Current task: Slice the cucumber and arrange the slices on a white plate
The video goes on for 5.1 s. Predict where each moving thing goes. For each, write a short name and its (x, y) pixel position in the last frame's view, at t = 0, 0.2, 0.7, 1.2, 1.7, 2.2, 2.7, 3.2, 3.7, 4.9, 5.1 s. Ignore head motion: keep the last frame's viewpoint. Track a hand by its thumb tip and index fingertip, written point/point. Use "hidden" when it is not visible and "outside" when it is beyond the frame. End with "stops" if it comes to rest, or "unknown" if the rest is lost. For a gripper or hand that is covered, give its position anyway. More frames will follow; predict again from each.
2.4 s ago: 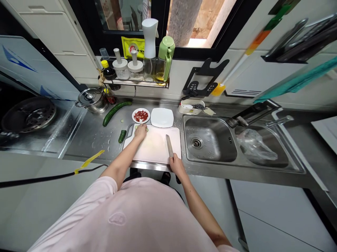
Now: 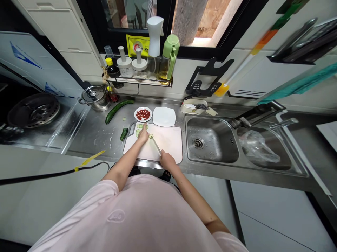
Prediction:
kitchen knife: (157, 147) (157, 146) (157, 145) (156, 145) (158, 147) (156, 144) (157, 145) (159, 147) (157, 144) (169, 145) (170, 144)
left hand: (149, 134)/(147, 125) (148, 134)/(146, 124) (149, 134)/(146, 124) (149, 134)/(146, 124) (149, 134)/(147, 125) (149, 134)/(147, 125) (149, 134)/(147, 125) (149, 134)/(147, 125) (149, 134)/(147, 125) (150, 136)/(150, 135) (150, 137)/(149, 136)
right hand: (163, 156)/(161, 155) (162, 155)/(161, 154) (162, 154)/(160, 153) (162, 154)/(160, 152) (164, 157)/(163, 156) (162, 154)/(160, 153) (163, 155)/(161, 153) (164, 157)/(163, 156) (162, 153)/(161, 152) (171, 155)/(171, 153) (172, 155)/(172, 153)

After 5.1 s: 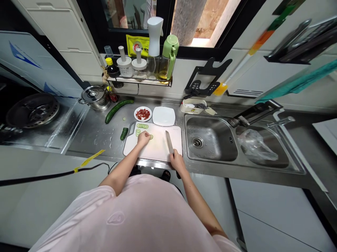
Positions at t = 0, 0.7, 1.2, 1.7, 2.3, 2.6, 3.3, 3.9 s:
kitchen knife: (170, 143) (169, 143) (169, 143) (171, 144) (171, 143) (170, 143) (160, 146) (159, 146)
cucumber slice: (151, 137) (138, 136) hidden hidden hidden (137, 137) stops
cucumber slice: hidden hidden hidden hidden (149, 129) (152, 136) stops
left hand: (150, 136)/(149, 136) (135, 137)/(135, 135) (149, 136)/(147, 130) (147, 127)/(147, 125) (148, 129)/(148, 128) (151, 135)/(150, 134) stops
right hand: (172, 154)/(172, 152) (171, 153)/(171, 153) (171, 152)/(171, 153) (173, 152)/(173, 152) (173, 152)/(173, 152) (173, 152)/(173, 152) (165, 155)/(165, 154) (165, 155)/(164, 154)

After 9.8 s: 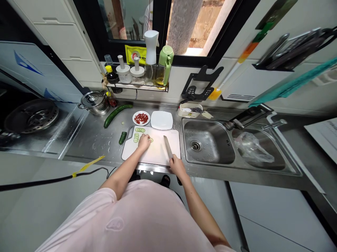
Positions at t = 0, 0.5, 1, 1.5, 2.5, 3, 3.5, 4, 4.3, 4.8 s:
kitchen knife: (168, 149) (171, 146) (170, 146) (170, 146) (169, 145) (169, 145) (168, 145) (168, 145) (162, 147) (158, 150)
cucumber slice: (151, 140) (150, 140) (136, 143) (135, 141) hidden hidden (135, 142) stops
cucumber slice: (143, 130) (143, 130) (143, 130) (143, 130) (143, 130) (143, 131) (151, 140) stops
left hand: (150, 140)/(150, 138) (148, 140)/(149, 139) (134, 142)/(134, 140) (132, 143)/(133, 141) (142, 132)/(142, 128) (142, 131)/(143, 130) (150, 139)/(149, 138) stops
right hand: (172, 159)/(171, 160) (172, 155)/(174, 153) (171, 154)/(173, 154) (171, 154)/(173, 155) (171, 154)/(171, 155) (171, 154)/(171, 155) (170, 154)/(171, 155) (170, 154)/(171, 154) (165, 156)/(166, 156) (162, 156)/(163, 157)

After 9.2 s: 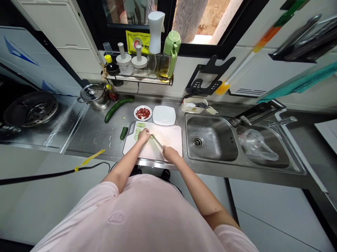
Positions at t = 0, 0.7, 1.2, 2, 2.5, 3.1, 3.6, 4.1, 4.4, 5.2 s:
kitchen knife: (159, 143) (159, 144) (160, 147) (158, 144) (159, 145) (162, 150) (170, 145) (173, 142) stops
cucumber slice: (152, 137) (152, 136) (152, 136) (152, 136) (152, 136) (152, 136) (152, 136) (152, 136) (153, 137) (136, 140)
left hand: (150, 134)/(148, 133) (150, 134)/(148, 133) (149, 135)/(148, 132) (149, 134)/(148, 132) (149, 134)/(148, 132) (150, 134)/(149, 133) (152, 138)/(151, 134) (152, 138)/(152, 135) (153, 137)/(151, 137) (135, 140)/(135, 139)
right hand: (165, 151)/(163, 150) (164, 151)/(163, 151) (166, 155)/(165, 154) (164, 152)/(163, 152) (166, 154)/(164, 153) (169, 159)/(168, 159) (172, 153)/(173, 154) (174, 149)/(176, 148) (174, 149)/(175, 150) (174, 150)/(174, 151)

